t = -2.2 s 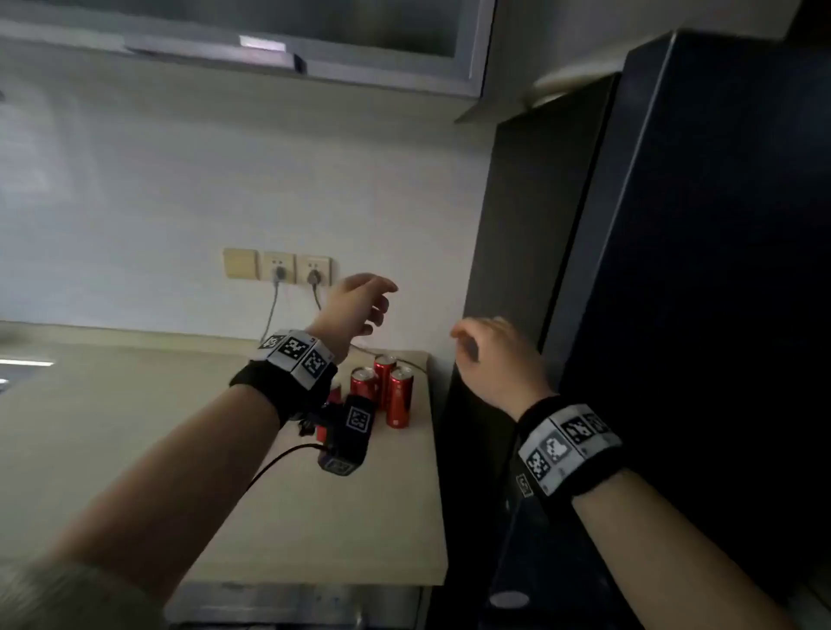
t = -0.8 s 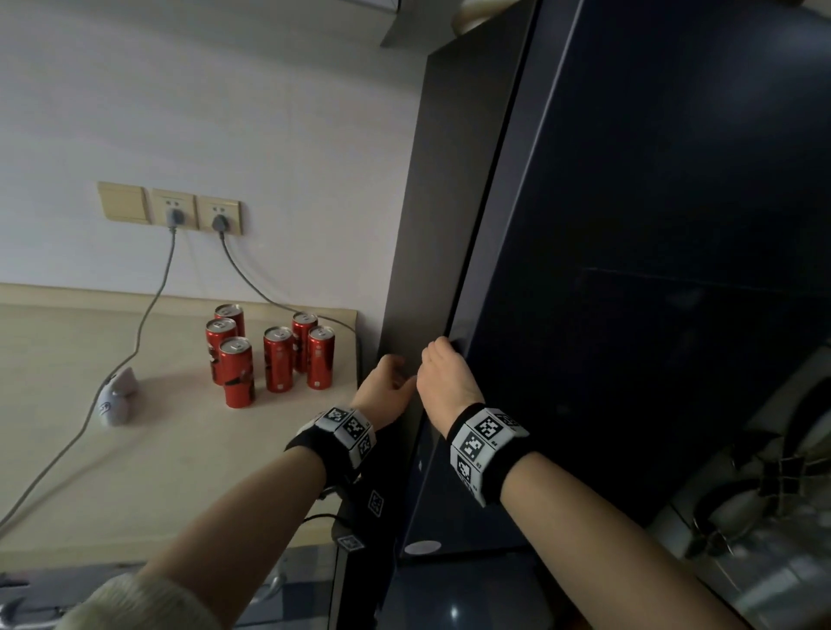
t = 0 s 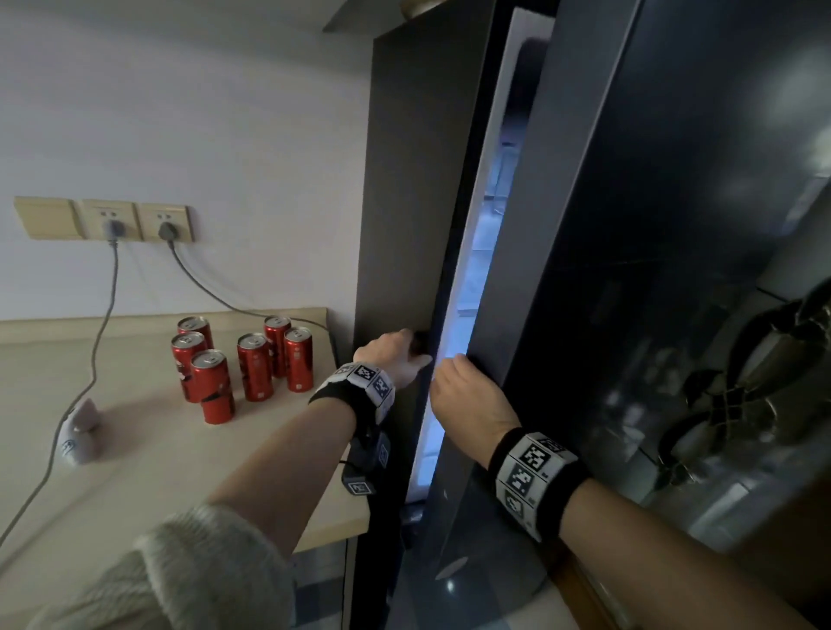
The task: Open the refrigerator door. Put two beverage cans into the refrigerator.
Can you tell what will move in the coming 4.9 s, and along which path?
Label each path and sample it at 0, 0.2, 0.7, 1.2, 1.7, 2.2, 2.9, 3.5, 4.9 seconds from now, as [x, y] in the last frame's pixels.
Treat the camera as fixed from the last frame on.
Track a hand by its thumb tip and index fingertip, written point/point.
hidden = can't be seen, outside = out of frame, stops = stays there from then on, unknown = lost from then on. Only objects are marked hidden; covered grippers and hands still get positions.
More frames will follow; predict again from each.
dark refrigerator door: [623, 299] [655, 326] [814, 367] [732, 318] stops
red soda can: [213, 387] [213, 387] [213, 387] [213, 387] [213, 387] [213, 387] [212, 381] [226, 414] [546, 331]
red soda can: [256, 366] [256, 366] [256, 366] [256, 366] [256, 366] [256, 366] [253, 361] [273, 390] [603, 271]
left hand: [430, 353]/[412, 345] [429, 359]/[414, 356] [417, 394]/[421, 381] [411, 371]/[415, 377] [321, 390]/[321, 391] [230, 382]/[190, 368] [235, 382]/[214, 365] [247, 397]/[221, 382] [564, 321]/[538, 287]
right hand: [448, 406]/[453, 396] [458, 433]/[469, 434] [498, 502]/[508, 485] [439, 409]/[451, 417] [337, 401]/[340, 403] [266, 377]/[277, 358] [241, 366]/[260, 348] [254, 406]/[266, 372] [558, 260]/[578, 236]

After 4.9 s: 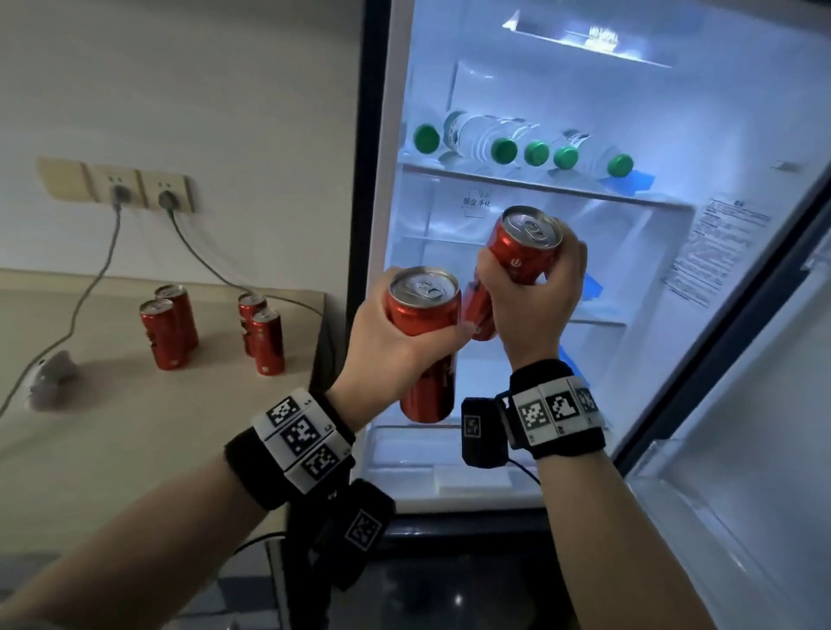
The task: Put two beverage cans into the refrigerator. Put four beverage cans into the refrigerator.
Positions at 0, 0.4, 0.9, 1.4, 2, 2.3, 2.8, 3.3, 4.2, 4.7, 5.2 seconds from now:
red soda can: [426, 344] [477, 296] [465, 273] [455, 268] [462, 265] [494, 260] [533, 253] stops
red soda can: [512, 270] [524, 263] [491, 251] [475, 241] [472, 235] stops
left hand: [467, 334]/[437, 284] [509, 275]/[483, 245] [501, 246]/[471, 228] [488, 243]/[462, 226] [498, 229]/[469, 221] [541, 220]/[500, 202] [487, 250]/[466, 220] [478, 261]/[460, 238] [446, 310]/[459, 307] [234, 331]/[246, 330] [151, 337]/[126, 330]
right hand: [487, 254]/[532, 227] [509, 231]/[527, 228] [470, 228]/[485, 223] [449, 221]/[472, 216] [488, 250]/[473, 228] [484, 282]/[488, 251] [516, 263]/[540, 244] [509, 259]/[539, 244] [402, 397]/[397, 403] [250, 418]/[248, 417] [222, 362]/[233, 345]

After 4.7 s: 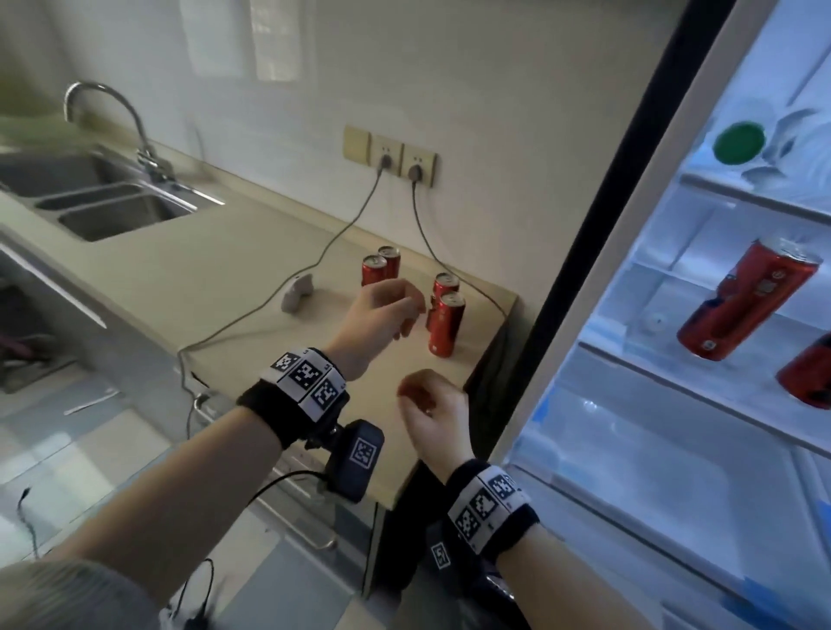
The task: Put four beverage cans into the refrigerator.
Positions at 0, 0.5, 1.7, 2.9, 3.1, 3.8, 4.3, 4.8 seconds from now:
red soda can: [374, 273] [374, 273] [370, 292] [421, 345] [569, 434] [778, 375] [810, 358] [815, 354]
red soda can: [445, 325] [445, 325] [440, 325] [523, 417] [682, 492] outside outside outside
left hand: [414, 310]/[423, 314] [358, 287]/[346, 275] [383, 295]/[375, 286] [438, 374]/[455, 324] [620, 489]/[594, 394] outside/[824, 349] outside outside
right hand: [398, 395]/[396, 395] [401, 329]/[414, 317] [422, 317]/[445, 320] [479, 395]/[533, 384] [623, 458]/[680, 452] outside outside outside

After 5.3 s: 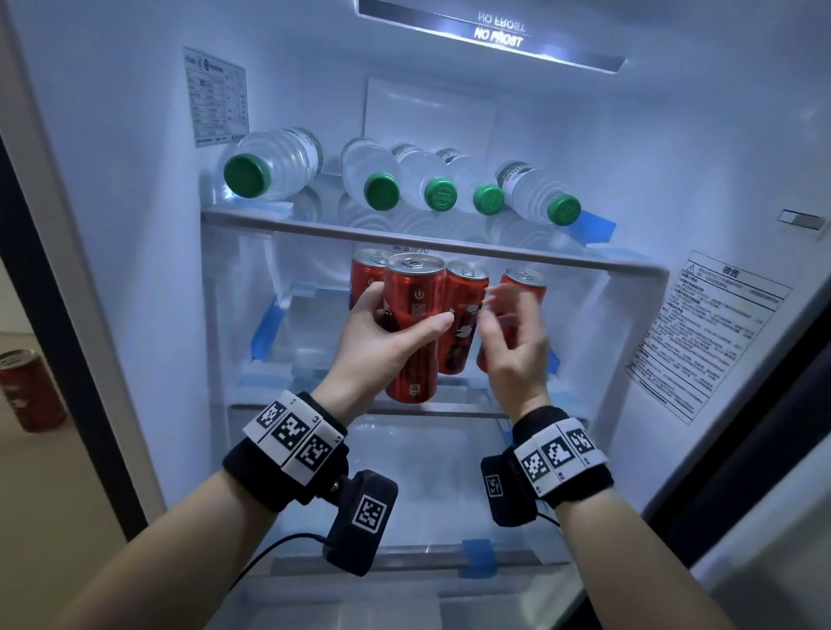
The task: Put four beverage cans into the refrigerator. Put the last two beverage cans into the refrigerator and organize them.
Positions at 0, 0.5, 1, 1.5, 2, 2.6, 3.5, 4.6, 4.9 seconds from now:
red soda can: [31, 391] [31, 391] [31, 391] [31, 391] [31, 391] [31, 391] [31, 391] [27, 390] outside
red soda can: [121, 395] [121, 395] [121, 395] [121, 395] [121, 395] [121, 395] [121, 391] [130, 412] [96, 404]
left hand: [447, 316]/[425, 292] [451, 308]/[419, 270] [398, 314]/[390, 292] [390, 330]/[387, 312] [325, 348]/[335, 365] outside outside [50, 386]/[31, 383] [20, 361]/[6, 360]
right hand: [482, 310]/[488, 290] [394, 351]/[422, 310] [382, 338]/[420, 315] [396, 330]/[436, 360] [363, 330]/[377, 379] outside [79, 403]/[122, 392] [86, 405]/[128, 393] [39, 388]/[88, 386]

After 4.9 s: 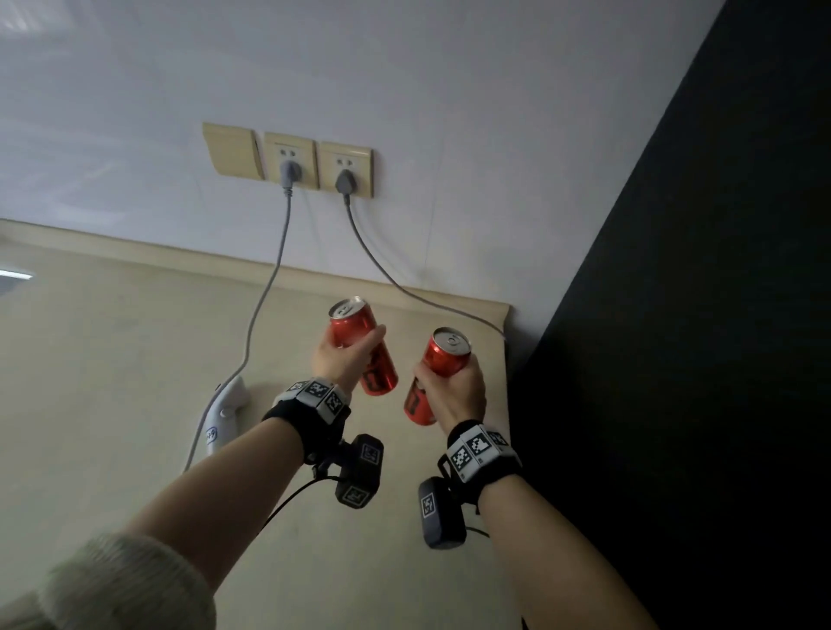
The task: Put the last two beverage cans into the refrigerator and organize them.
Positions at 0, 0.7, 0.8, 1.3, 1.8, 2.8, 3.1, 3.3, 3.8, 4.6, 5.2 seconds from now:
red soda can: [362, 346] [310, 605] outside hidden hidden outside outside outside outside outside outside
red soda can: [436, 375] outside outside outside outside outside outside outside outside outside outside
left hand: [385, 329]/[362, 322] [357, 556]/[322, 559] [355, 609]/[310, 591] unknown
right hand: [414, 364]/[439, 359] outside/[406, 580] outside unknown

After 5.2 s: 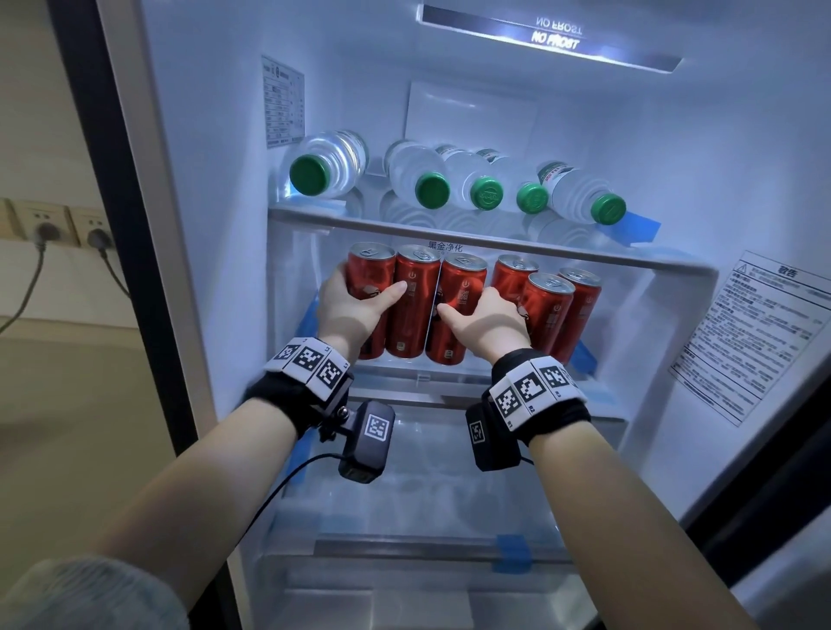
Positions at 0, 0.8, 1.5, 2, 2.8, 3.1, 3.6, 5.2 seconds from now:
red soda can: [454, 308] [447, 294] [439, 281] [439, 280] [439, 276] [438, 274] [440, 274] [447, 262]
red soda can: [369, 300] [370, 283] [374, 267] [378, 262] [377, 260] [383, 260] [383, 258] [380, 253]
left hand: [409, 281]/[367, 264] [413, 276]/[350, 251] [406, 259]/[335, 236] [401, 250]/[343, 235] [394, 263]/[359, 245] [395, 260]/[371, 252] [400, 259]/[372, 246] [395, 281]/[364, 266]
right hand: [438, 302]/[478, 304] [414, 284]/[472, 268] [406, 267]/[455, 262] [434, 270]/[447, 265] [412, 269]/[461, 263] [412, 266]/[441, 269] [412, 263]/[459, 260] [423, 279]/[424, 278]

